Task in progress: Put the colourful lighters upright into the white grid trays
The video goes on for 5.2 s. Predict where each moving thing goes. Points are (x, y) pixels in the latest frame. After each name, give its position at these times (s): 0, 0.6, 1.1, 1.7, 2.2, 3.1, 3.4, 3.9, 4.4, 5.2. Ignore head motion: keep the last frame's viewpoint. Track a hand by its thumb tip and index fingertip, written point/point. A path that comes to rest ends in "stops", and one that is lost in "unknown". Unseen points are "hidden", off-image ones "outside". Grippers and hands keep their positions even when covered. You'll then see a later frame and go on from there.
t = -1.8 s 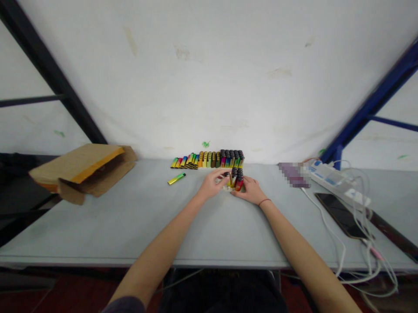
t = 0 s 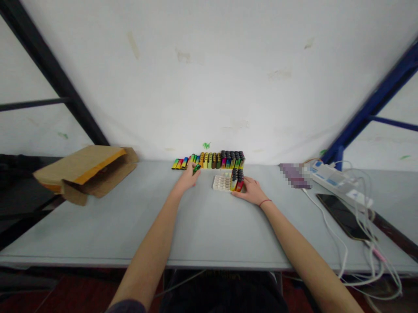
green-yellow lighter: (196, 170) (203, 173) (208, 176) (207, 175) (210, 172) (225, 175) stops
green-yellow lighter: (175, 163) (175, 163) (175, 163) (175, 163) (175, 163) (175, 163) (175, 163) (172, 163) (169, 163) (162, 165)
pinkish red-yellow lighter: (180, 163) (180, 163) (180, 163) (180, 163) (180, 163) (180, 163) (180, 163) hidden hidden (167, 163)

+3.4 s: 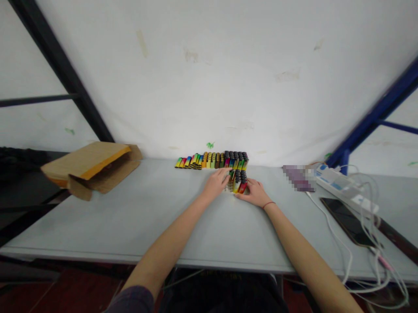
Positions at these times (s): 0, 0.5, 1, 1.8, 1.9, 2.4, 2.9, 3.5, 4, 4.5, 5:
green-yellow lighter: (179, 163) (175, 162) (173, 162) (166, 164) (164, 165) (166, 181) (176, 172) (188, 160) (203, 172) stops
pinkish red-yellow lighter: (184, 163) hidden hidden (171, 161) (169, 163) (172, 178) (178, 178) (188, 176) stops
magenta-yellow lighter: hidden hidden hidden (176, 160) (175, 162) (177, 177) (193, 175) stops
blue-yellow lighter: (188, 161) (188, 161) (186, 159) (183, 161) (181, 163) (185, 177) (199, 176) stops
red-yellow lighter: hidden hidden hidden (186, 163) (184, 165) (189, 180) (205, 177) stops
left hand: (229, 176)/(232, 170) (189, 159)/(193, 153) (187, 165)/(190, 163) (182, 166)/(184, 161) (182, 167)/(183, 162) (189, 184)/(187, 175) (188, 171)/(185, 167) (194, 160)/(194, 160) (208, 170)/(207, 173) (206, 173)/(204, 176) (204, 171)/(203, 176)

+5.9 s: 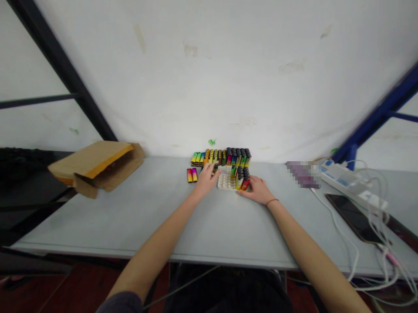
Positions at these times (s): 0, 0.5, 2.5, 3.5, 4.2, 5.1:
green-yellow lighter: (215, 169) (231, 172) (233, 174) (233, 174) (233, 174) hidden
pinkish red-yellow lighter: (189, 175) (189, 175) (197, 164) (206, 172) (214, 172) (232, 176)
left hand: (220, 170)/(220, 163) (232, 174)/(233, 169) (196, 155)/(199, 161) (201, 164)/(207, 173) (211, 164)/(216, 172) (232, 177)/(234, 170)

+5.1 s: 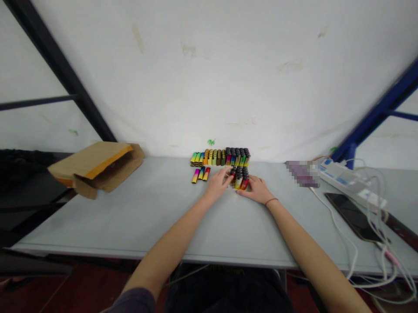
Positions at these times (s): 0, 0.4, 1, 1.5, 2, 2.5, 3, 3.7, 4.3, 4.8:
magenta-yellow lighter: (196, 176) (200, 174) (206, 172) (211, 171) (212, 172) (211, 173) (209, 172) (214, 171) (227, 175) (231, 178)
left hand: (232, 176)/(234, 170) (215, 170)/(215, 165) unknown

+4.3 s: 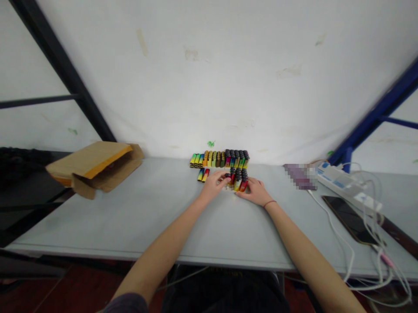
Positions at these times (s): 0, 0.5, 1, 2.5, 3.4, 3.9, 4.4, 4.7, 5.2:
blue-yellow lighter: (201, 175) (201, 175) hidden (201, 161) (204, 170) (204, 170) (208, 170) (216, 172) (229, 179)
left hand: (230, 178)/(230, 175) (231, 180)/(231, 177) (214, 171)/(218, 167) (208, 161)/(207, 164) (207, 169)/(206, 173) (207, 169)/(206, 175) (213, 169)/(211, 166) (221, 172)/(223, 169) (231, 182)/(232, 177)

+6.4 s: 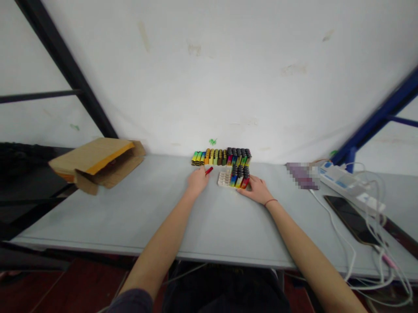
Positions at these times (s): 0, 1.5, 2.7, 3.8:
red-yellow lighter: (208, 171) (209, 169) (212, 170) (224, 174)
left hand: (207, 174)/(205, 172) (212, 169)/(211, 174) (218, 169)/(212, 167) (227, 176)/(227, 169)

